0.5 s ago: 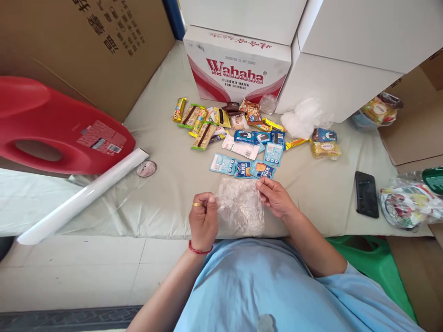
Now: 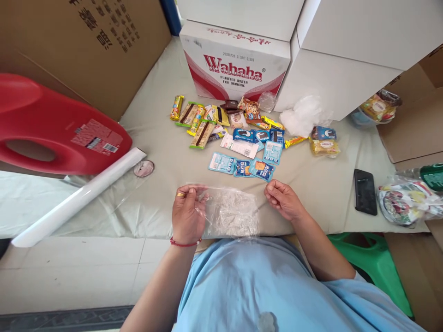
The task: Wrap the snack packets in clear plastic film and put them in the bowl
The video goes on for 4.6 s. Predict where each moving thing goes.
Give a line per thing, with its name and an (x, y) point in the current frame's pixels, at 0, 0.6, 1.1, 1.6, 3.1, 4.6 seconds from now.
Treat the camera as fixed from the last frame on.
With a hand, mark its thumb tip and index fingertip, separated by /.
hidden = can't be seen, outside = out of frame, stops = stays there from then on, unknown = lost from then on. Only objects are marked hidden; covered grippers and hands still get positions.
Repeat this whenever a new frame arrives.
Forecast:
left hand: (196, 188)/(194, 191) (217, 204)/(210, 181) (214, 191)/(219, 192) unknown
right hand: (266, 187)/(271, 193) (249, 202)/(250, 198) (261, 199)/(261, 200) (243, 217)/(243, 204) (258, 194)/(260, 200) (270, 191)/(271, 181)

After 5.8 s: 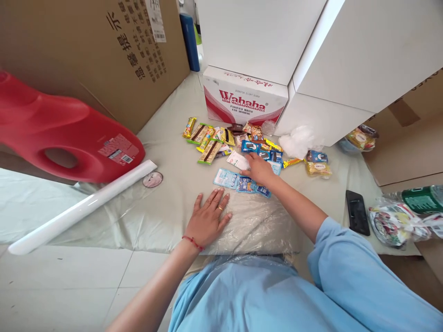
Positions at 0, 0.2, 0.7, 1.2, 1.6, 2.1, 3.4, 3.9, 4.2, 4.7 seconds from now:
white snack packet: (239, 161) (251, 159) (266, 155) (239, 169) (239, 169) (239, 169) (249, 199) (242, 207) (244, 210) (256, 209)
white snack packet: (224, 148) (224, 148) (224, 148) (224, 148) (231, 148) (239, 147) (248, 201) (238, 209) (240, 212) (251, 212)
left hand: (229, 213)/(230, 195) (229, 214)/(230, 195) (229, 214)/(230, 195) (229, 213)/(229, 195) (229, 214)/(230, 196) (229, 214)/(230, 196) (227, 211)/(227, 193) (225, 211)/(227, 192) (225, 210)/(225, 193) (197, 237)/(222, 223)
right hand: (241, 171)/(243, 156) (256, 166)/(256, 156) (271, 162)/(271, 158) (232, 158)/(231, 156) (223, 146)/(227, 145) (253, 157)/(253, 158) (258, 207)/(250, 189) (248, 217)/(242, 201) (251, 219)/(242, 204) (278, 261)/(269, 227)

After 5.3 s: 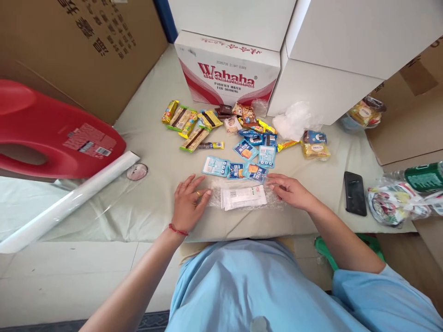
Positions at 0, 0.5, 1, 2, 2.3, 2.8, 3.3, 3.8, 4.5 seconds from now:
white snack packet: (243, 196) (243, 196) (243, 196) (243, 196) (230, 196) (239, 195) (243, 190) (244, 195) (236, 189)
left hand: (207, 193)/(211, 193) (193, 193)/(188, 181) (231, 205)/(241, 196) (227, 199)/(231, 189) (226, 199)/(227, 202) (209, 188)/(205, 184) (242, 206)/(242, 193) (244, 211)/(245, 193) (229, 224)/(233, 208)
right hand: (270, 186)/(263, 186) (285, 167)/(274, 162) (257, 165)/(255, 168) (232, 168)/(231, 171) (239, 199)/(228, 195) (238, 209)/(223, 204) (246, 215)/(238, 215) (271, 192)/(271, 194) (235, 204)/(231, 191)

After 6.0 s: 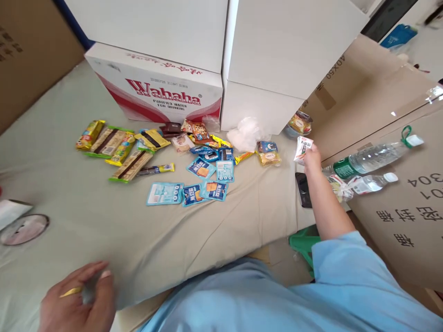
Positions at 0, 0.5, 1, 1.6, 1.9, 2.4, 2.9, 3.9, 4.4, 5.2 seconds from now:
clear plastic film sheet: (303, 149) (284, 153) stops
white snack packet: (303, 149) (284, 153) stops
clear plastic film sheet: hidden hidden (279, 124) (194, 222) (196, 228) (195, 240) (211, 221) (200, 239) (206, 228) (182, 229)
right hand: (305, 147)/(303, 142) (287, 139)/(284, 138) (283, 124)/(283, 128) (214, 216)/(213, 212) (213, 222)/(213, 209) (212, 215)/(218, 214) (223, 206)/(227, 203) (240, 204)/(242, 205) (228, 206)/(232, 207) (215, 199)/(220, 203)

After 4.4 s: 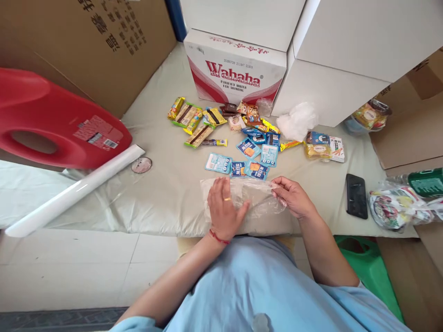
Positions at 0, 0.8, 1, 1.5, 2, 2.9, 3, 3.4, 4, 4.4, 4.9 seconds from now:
clear plastic film sheet: (248, 198) (231, 192) (227, 204) (239, 203) (239, 211) stops
green-edged wafer packets: (192, 125) (192, 125) (192, 125) (192, 125) (192, 125) (181, 116) (182, 118) (173, 101) (232, 190) (232, 187) (228, 191)
left hand: (247, 200)/(233, 185) (205, 178)/(203, 195) (191, 181)/(184, 191) (222, 201)/(223, 191) (212, 195)/(212, 179) (212, 197)/(212, 182) (212, 197)/(212, 182) (211, 197)/(213, 182) (209, 196)/(211, 180) stops
right hand: (272, 185)/(272, 188) (261, 175)/(262, 181) (267, 177)/(270, 184) (269, 184)/(269, 190) (278, 163)/(277, 165) (194, 109)/(182, 106) (192, 116)/(178, 113) (180, 112)/(176, 99) (236, 202)/(234, 182) (241, 195)/(235, 180) (234, 199)/(231, 184)

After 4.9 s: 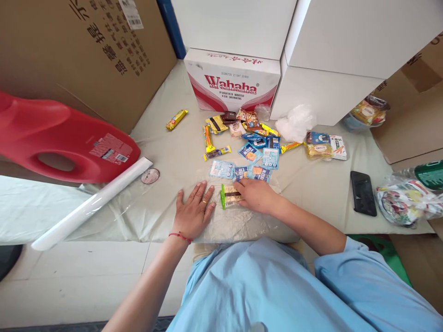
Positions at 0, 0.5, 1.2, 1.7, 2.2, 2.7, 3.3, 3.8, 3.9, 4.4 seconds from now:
clear plastic film sheet: (244, 219) (244, 219) (235, 206) (228, 197) (237, 195) (237, 195) (237, 193) (244, 194) (244, 192) (235, 195)
left hand: (213, 203)/(214, 187) (210, 204)/(210, 186) (201, 212)/(205, 212) (203, 188)/(205, 193) (207, 184)/(207, 193) (193, 206)/(197, 201) (226, 188)/(220, 186) (225, 187)/(207, 174) (226, 187)/(205, 173) (211, 192)/(212, 192)
right hand: (239, 203)/(235, 189) (243, 204)/(235, 187) (269, 201)/(265, 202) (248, 184)/(243, 184) (231, 203)/(225, 193) (226, 196)/(224, 188) (240, 187)/(227, 183) (238, 170)/(241, 160) (239, 169)/(238, 167) (240, 204)/(228, 202)

